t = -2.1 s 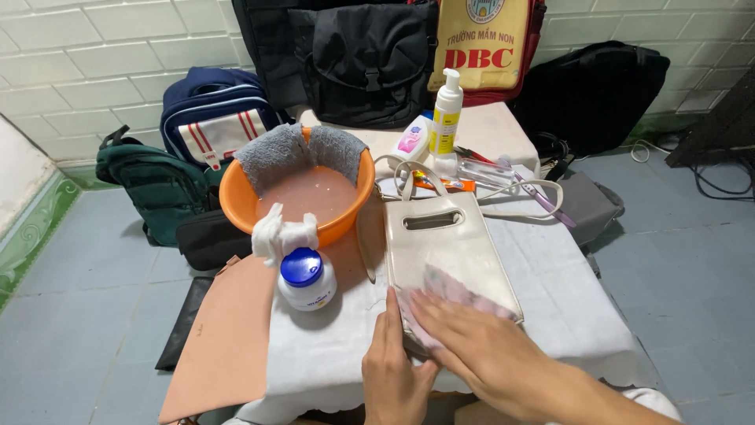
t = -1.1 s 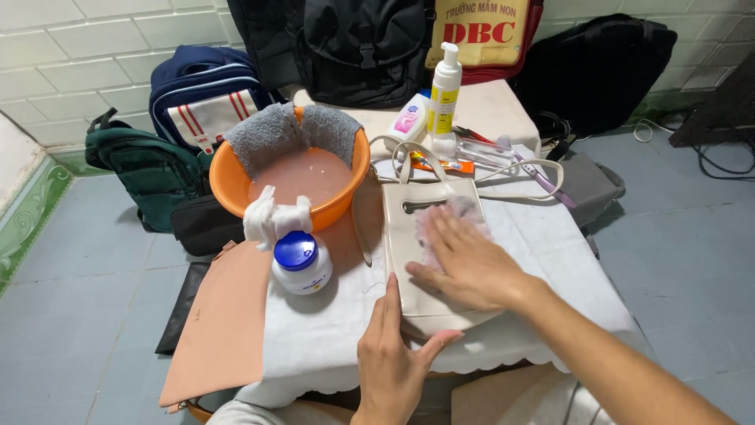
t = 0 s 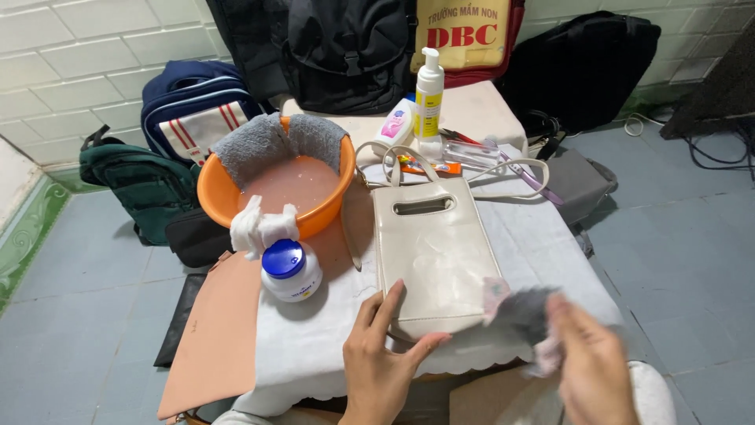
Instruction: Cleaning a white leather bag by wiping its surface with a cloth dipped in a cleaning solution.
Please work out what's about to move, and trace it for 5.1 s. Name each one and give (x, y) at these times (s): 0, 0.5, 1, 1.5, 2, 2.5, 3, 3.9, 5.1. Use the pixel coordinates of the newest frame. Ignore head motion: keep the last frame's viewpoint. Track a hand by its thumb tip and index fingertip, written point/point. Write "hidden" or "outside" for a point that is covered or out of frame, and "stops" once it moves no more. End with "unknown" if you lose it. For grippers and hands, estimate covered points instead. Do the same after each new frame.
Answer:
white leather handbag: (433, 254) (424, 246) (435, 222) (458, 205) (461, 247) (467, 233) (453, 228) (452, 224) (451, 235)
pink and gray cleaning cloth: (521, 319) (510, 323) (518, 322) (472, 209) (434, 162) (473, 249) (473, 281) (489, 291) (490, 190)
left hand: (450, 338)/(402, 283) (420, 299)/(415, 263) (491, 298)/(494, 253) (509, 305)/(517, 292) (504, 311)/(523, 273) (498, 309)/(443, 273) (506, 313)/(418, 229) (502, 303)/(437, 258) (486, 311)/(411, 243)
right hand: (560, 310)/(545, 300) (508, 313)/(488, 306) (520, 303)/(515, 311) (453, 251)/(467, 266) (441, 204)/(433, 194) (475, 287)/(465, 288) (491, 318)/(468, 303) (484, 328)/(483, 297) (468, 143)/(489, 183)

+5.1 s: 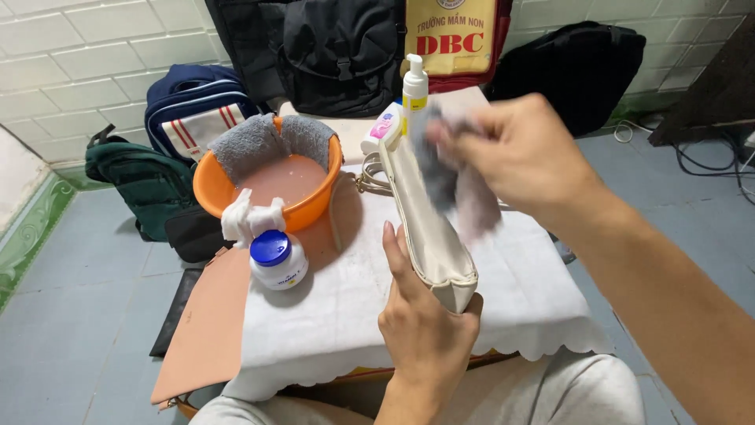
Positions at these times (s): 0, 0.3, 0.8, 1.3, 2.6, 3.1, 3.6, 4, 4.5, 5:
white leather handbag: (427, 224) (403, 193) (417, 224) (413, 223) (433, 263) (411, 216) (431, 267) (423, 228) (436, 247) (402, 216)
pink and gray cleaning cloth: (458, 179) (410, 221) (446, 267) (429, 232) (370, 160) (417, 247) (390, 162) (435, 278) (416, 154) (424, 242)
left hand: (461, 297)/(387, 229) (463, 284)/(383, 238) (472, 289)/(385, 235) (471, 299)/(383, 237) (455, 314)/(405, 248) (451, 299)/(392, 243) (448, 313)/(399, 245) (469, 303)/(393, 248) (463, 309)/(411, 245) (444, 316)/(391, 252)
right hand: (436, 135)/(457, 173) (403, 250)/(395, 226) (446, 286)/(431, 264) (441, 246)/(409, 225) (337, 197)/(362, 154) (410, 306)/(408, 251) (363, 193)/(370, 153) (447, 342)/(417, 290) (396, 186)/(402, 153) (433, 290)/(401, 252)

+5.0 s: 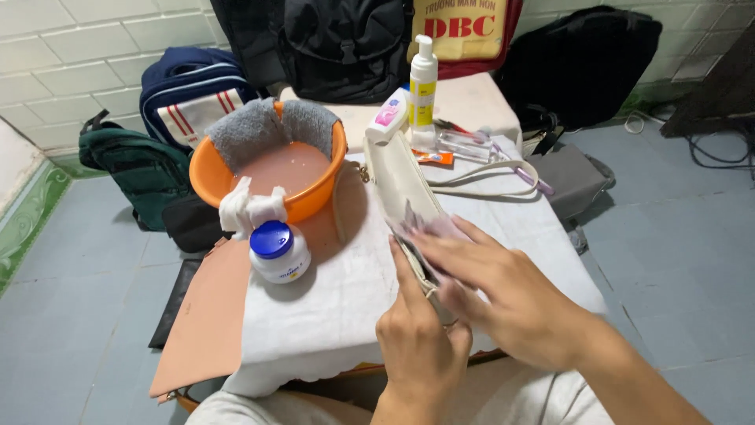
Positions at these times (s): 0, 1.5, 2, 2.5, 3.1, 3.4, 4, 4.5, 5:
white leather handbag: (406, 207) (434, 233) (428, 219) (435, 228) (410, 202) (429, 237) (416, 220) (429, 236) (408, 215)
pink and gray cleaning cloth: (431, 234) (420, 141) (447, 255) (432, 142) (410, 232) (384, 148) (434, 266) (426, 195) (458, 253)
left hand: (448, 311)/(394, 244) (468, 318)/(419, 246) (462, 313)/(402, 244) (461, 318)/(427, 244) (456, 322)/(422, 261) (461, 317)/(428, 245) (463, 315)/(397, 251) (453, 322)/(412, 249) (465, 309)/(420, 240)
right hand: (442, 285)/(405, 245) (406, 158)/(405, 151) (504, 276)/(425, 274) (411, 139)/(406, 149) (446, 254)/(387, 227) (391, 151)/(388, 167) (456, 343)/(430, 276) (404, 153)/(410, 175) (467, 272)/(451, 244)

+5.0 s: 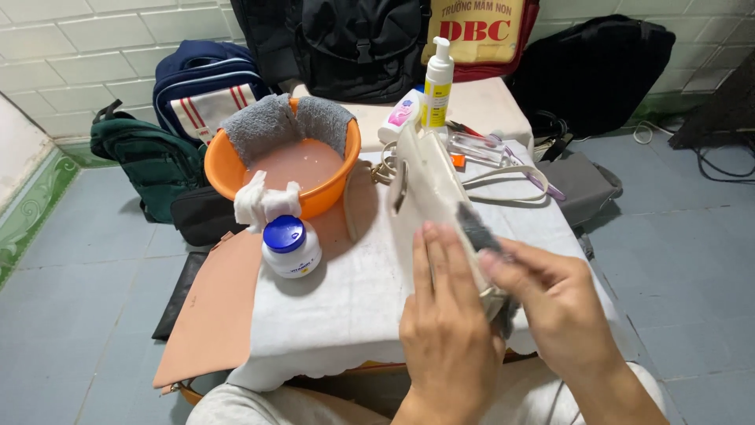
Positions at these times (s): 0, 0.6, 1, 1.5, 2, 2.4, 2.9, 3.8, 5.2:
white leather handbag: (434, 207) (443, 246) (436, 241) (444, 254) (438, 249) (442, 240) (439, 240) (445, 247) (452, 210)
pink and gray cleaning cloth: (484, 248) (504, 255) (470, 241) (456, 221) (456, 231) (426, 238) (432, 262) (424, 288) (499, 300)
left hand: (486, 305)/(447, 232) (490, 305)/(485, 277) (433, 324)/(428, 288) (432, 326)/(423, 299) (425, 320)/(418, 299) (431, 324)/(416, 300) (424, 323)/(414, 302) (429, 339)/(396, 284) (447, 301)/(482, 252)
right hand: (492, 267)/(476, 239) (511, 290)/(486, 264) (461, 278)/(456, 247) (448, 262)/(439, 218) (424, 287)/(419, 239) (412, 268)/(383, 245) (416, 306)/(399, 285) (432, 284)/(407, 279) (517, 276)/(510, 265)

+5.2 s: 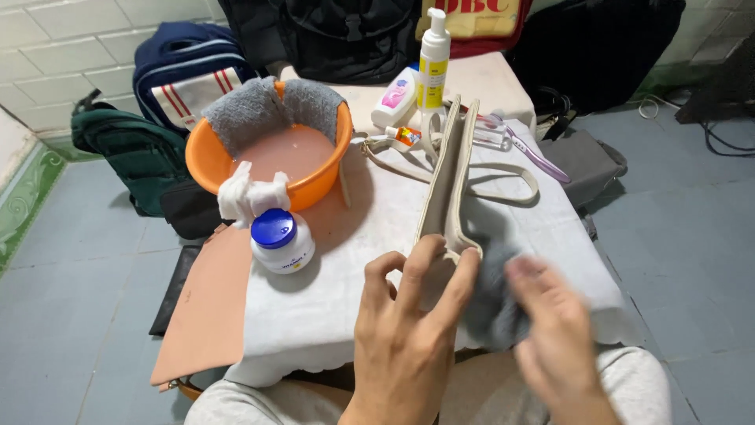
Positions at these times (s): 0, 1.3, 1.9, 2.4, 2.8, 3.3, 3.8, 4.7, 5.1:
white leather handbag: (446, 207) (407, 212) (402, 204) (399, 207) (396, 204) (394, 198) (391, 203) (396, 198) (422, 235)
pink and gray cleaning cloth: (498, 297) (432, 212) (427, 264) (423, 251) (418, 243) (419, 245) (414, 255) (413, 226) (393, 173)
left hand: (443, 304)/(479, 252) (450, 311)/(464, 298) (442, 321)/(414, 229) (437, 311)/(403, 246) (453, 297)/(365, 233) (457, 298)/(391, 247) (448, 299)/(397, 253) (451, 297)/(440, 280) (437, 305)/(446, 272)
right hand: (516, 272)/(509, 261) (435, 283)/(420, 263) (450, 321)/(427, 296) (436, 306)/(425, 284) (443, 307)/(402, 273) (445, 310)/(424, 284) (439, 258)/(408, 229) (422, 284)/(393, 263) (381, 141)/(389, 143)

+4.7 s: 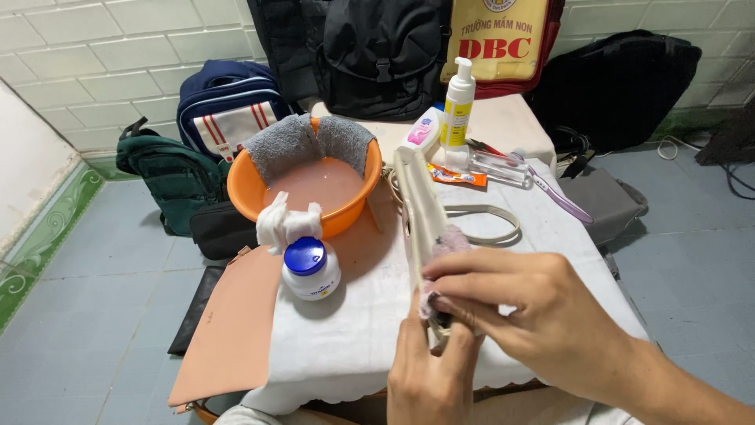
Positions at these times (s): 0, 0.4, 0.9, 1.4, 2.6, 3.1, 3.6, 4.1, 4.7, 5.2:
white leather handbag: (425, 230) (450, 268) (423, 229) (448, 260) (460, 316) (441, 321) (459, 315) (483, 267) (490, 304) (479, 250)
pink and gray cleaning cloth: (446, 260) (422, 207) (420, 303) (407, 170) (537, 268) (515, 280) (543, 284) (588, 268) (526, 186) (567, 193)
left hand: (478, 331)/(468, 313) (463, 338)/(474, 305) (467, 336)/(463, 313) (461, 335)/(480, 309) (448, 387)/(391, 372) (412, 391)/(368, 378) (441, 254)/(419, 216) (456, 278)/(442, 271) (451, 371)/(433, 387) (446, 304)/(415, 303)
right hand: (453, 317)/(426, 295) (412, 176)/(420, 178) (428, 300)/(419, 285) (400, 168)/(396, 153) (520, 274)/(504, 270) (489, 290)/(490, 272) (513, 303)/(509, 274) (556, 298)/(551, 262) (521, 249)/(504, 213) (497, 200)/(542, 196)

